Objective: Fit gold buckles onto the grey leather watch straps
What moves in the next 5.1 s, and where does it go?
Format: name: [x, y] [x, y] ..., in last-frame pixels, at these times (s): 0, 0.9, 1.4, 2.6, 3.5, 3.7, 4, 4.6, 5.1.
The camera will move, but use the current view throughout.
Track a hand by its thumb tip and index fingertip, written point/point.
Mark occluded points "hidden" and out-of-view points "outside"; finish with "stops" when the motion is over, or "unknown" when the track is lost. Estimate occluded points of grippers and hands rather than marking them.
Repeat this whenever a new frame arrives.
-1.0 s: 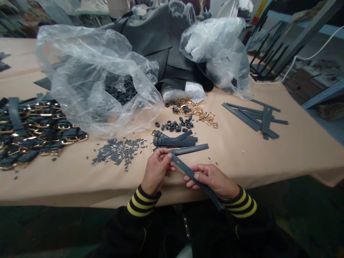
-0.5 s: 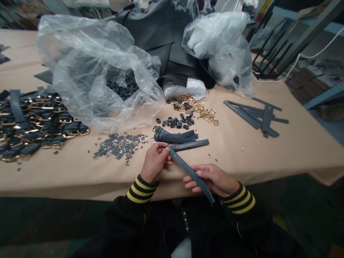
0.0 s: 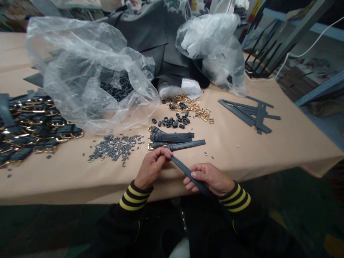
grey leather strap: [190, 175] [195, 158] [198, 158] [196, 163] [192, 161] [189, 165] [190, 163] [225, 147] [228, 145]
grey leather keeper loop: hidden [153, 119] [158, 119] [187, 153] [186, 157] [182, 160] [184, 160] hidden hidden
left hand: [169, 155]/[171, 158] [154, 120]/[156, 123] [159, 121]/[161, 118] [185, 159]/[188, 150] [185, 155]/[185, 155] [188, 160]/[189, 162] [181, 155]/[184, 157] [203, 121]/[202, 125] [210, 120]/[211, 122]
right hand: [190, 174]/[187, 175] [188, 152]/[190, 160] [188, 149]/[189, 157] [193, 160]/[196, 171] [188, 158]/[186, 160] [187, 159]/[184, 152] [186, 164]/[186, 168] [219, 135]/[219, 139] [227, 133]/[225, 136]

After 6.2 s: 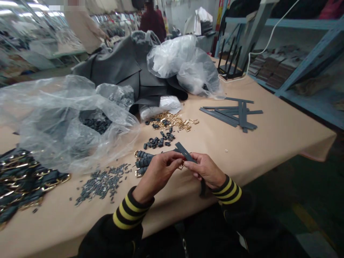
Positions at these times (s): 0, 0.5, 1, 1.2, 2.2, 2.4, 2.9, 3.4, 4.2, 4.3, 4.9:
grey leather strap: [192, 163] [183, 173] [181, 175] [181, 173] [172, 183] [174, 182] [172, 184] [171, 181] [172, 203] [174, 205] [172, 189]
gold buckle: [181, 165] [171, 173] [169, 181] [169, 175] [173, 185] [175, 183] [171, 187] [174, 183] [170, 195] [170, 196] [156, 189]
left hand: [183, 160]/[186, 160] [173, 173]/[176, 170] [170, 176]/[174, 171] [170, 176]/[172, 175] [173, 180]/[173, 184] [175, 179]/[174, 178] [169, 181]/[172, 183] [173, 179]/[172, 181] [169, 199]/[173, 189] [172, 205]/[173, 196] [164, 188]/[159, 192]
right hand: [184, 162]/[182, 162] [172, 175]/[173, 174] [170, 178]/[170, 179] [170, 177]/[172, 180] [173, 185]/[175, 186] [173, 183]/[174, 178] [175, 185]/[175, 186] [174, 185]/[178, 179] [173, 198]/[175, 195] [174, 199]/[175, 197] [172, 194]/[173, 192]

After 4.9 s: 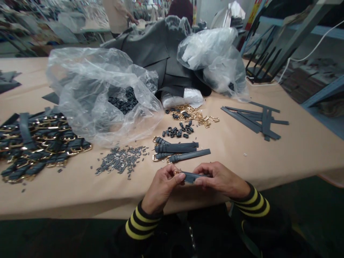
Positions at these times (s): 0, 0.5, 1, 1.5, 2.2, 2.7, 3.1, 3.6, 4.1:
grey leather strap: [192, 177] [183, 166] [180, 160] [186, 161] [194, 165] [198, 172] [202, 180] [198, 183] [196, 184]
gold buckle: [177, 173] [171, 167] [168, 165] [172, 168] [180, 174] [180, 178] [178, 181] [181, 184] [181, 184]
grey leather keeper loop: hidden hidden [182, 132] [191, 165] [191, 172] [192, 177] [195, 181] [195, 183] [194, 184]
left hand: [186, 174]/[180, 177] [183, 166]/[182, 171] [179, 160]/[178, 168] [183, 165]/[182, 171] [188, 172]/[191, 177] [191, 177]/[191, 182] [193, 178]/[189, 186] [194, 182]/[192, 188] [194, 183]/[192, 190]
right hand: [193, 181]/[192, 180] [186, 168]/[188, 169] [184, 134]/[184, 135] [192, 165]/[186, 164] [192, 174]/[188, 174] [197, 177]/[188, 174] [210, 186]/[214, 189] [201, 188]/[208, 193] [198, 187]/[207, 193]

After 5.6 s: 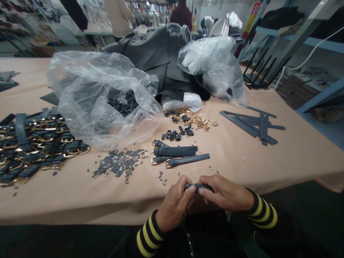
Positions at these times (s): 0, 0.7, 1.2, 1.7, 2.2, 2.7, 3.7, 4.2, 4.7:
grey leather strap: [201, 188] [196, 178] [194, 183] [183, 169] [178, 165] hidden hidden hidden hidden
gold buckle: [184, 188] [178, 176] [183, 181] [174, 173] [166, 167] hidden hidden hidden hidden
grey leather keeper loop: [196, 188] [191, 178] [191, 182] hidden hidden hidden hidden hidden hidden
bunch of buckled grey straps: [176, 153] [176, 153] [176, 153] [176, 153] [176, 156] [185, 158] outside hidden hidden
grey leather strap: hidden hidden hidden hidden hidden hidden hidden [233, 119] [224, 142]
left hand: [195, 186]/[192, 192] [189, 176]/[187, 178] [192, 180]/[193, 185] [179, 169]/[180, 169] [163, 141]/[165, 138] [178, 160]/[179, 149] [18, 99]/[2, 105] unknown
right hand: [201, 192]/[204, 199] [195, 180]/[199, 188] [191, 181]/[199, 191] [181, 174]/[183, 179] [177, 170]/[177, 146] [184, 164]/[182, 159] [189, 143]/[190, 140] [226, 122]/[226, 123] [219, 136]/[222, 138]

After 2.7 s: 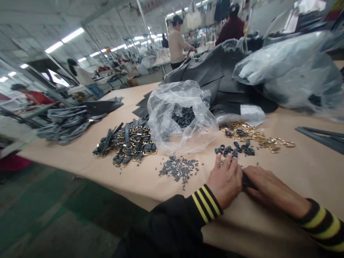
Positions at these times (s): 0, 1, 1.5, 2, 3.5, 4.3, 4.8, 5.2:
bunch of buckled grey straps: [245, 179] [131, 102] hidden hidden hidden hidden hidden hidden
grey leather strap: hidden hidden [329, 139] [314, 172] [295, 216] [267, 206] [270, 204] [291, 215]
left hand: [240, 180]/[239, 167] [135, 115]/[129, 119] unknown
right hand: [244, 185]/[241, 179] [256, 164]/[255, 160] [314, 143]/[313, 143] [303, 163]/[309, 166] [295, 199]/[282, 191] [270, 213]/[267, 213] [268, 208]/[266, 208] [276, 194]/[276, 195]

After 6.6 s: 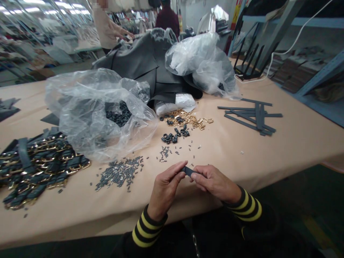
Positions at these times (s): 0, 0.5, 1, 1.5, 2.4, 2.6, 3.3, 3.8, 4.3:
grey leather strap: [198, 177] [196, 177] [194, 173] [191, 170] [215, 120] [209, 105] [197, 109] [188, 99] [189, 115]
grey leather keeper loop: [183, 169] [193, 171] [188, 167] [189, 168] hidden hidden hidden hidden hidden
pile of gold buckles: [186, 120] [186, 120] [186, 120] [186, 120] [186, 120] [186, 120] [189, 122] [189, 122] [193, 130]
left hand: [185, 173]/[187, 162] [192, 177]/[196, 164] [186, 167]/[181, 157] [188, 169]/[192, 164] [171, 117]/[172, 119] [168, 115]/[167, 115] [171, 117]/[167, 121] [172, 110]/[171, 110] [189, 115]/[193, 116]
right hand: [191, 175]/[192, 184] [192, 172]/[197, 185] [190, 173]/[191, 182] [193, 166]/[189, 165] [210, 117]/[209, 123] [206, 102]/[204, 105] [195, 108]/[194, 111] [187, 100]/[186, 104] [190, 115]/[187, 118]

